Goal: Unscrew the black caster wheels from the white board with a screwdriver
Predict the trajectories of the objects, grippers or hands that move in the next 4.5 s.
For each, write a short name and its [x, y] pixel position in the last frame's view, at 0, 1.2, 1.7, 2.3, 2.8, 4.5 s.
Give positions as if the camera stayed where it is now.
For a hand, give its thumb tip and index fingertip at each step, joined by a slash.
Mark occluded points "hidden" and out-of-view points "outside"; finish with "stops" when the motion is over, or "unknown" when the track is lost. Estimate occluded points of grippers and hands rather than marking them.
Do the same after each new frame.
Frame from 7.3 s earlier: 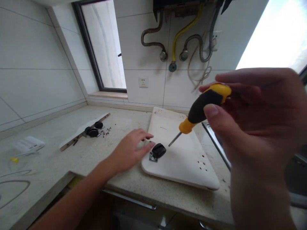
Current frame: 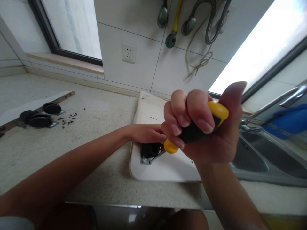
yellow and black screwdriver: [189, 132] [198, 164] outside [224, 217] hidden hidden
black caster wheel: hidden hidden hidden hidden [156, 211] [146, 170]
right hand: [245, 64]/[208, 131] [207, 128]/[199, 137] unknown

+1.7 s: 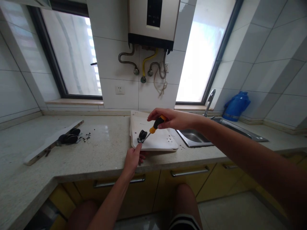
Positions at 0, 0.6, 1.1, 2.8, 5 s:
left hand: [144, 141]/[144, 150] [143, 146]/[140, 167] [152, 130]/[150, 136] [147, 132]/[142, 137] [96, 131]/[93, 129]
right hand: [156, 126]/[150, 119] [152, 115]/[159, 118] [148, 117]/[149, 118] unknown

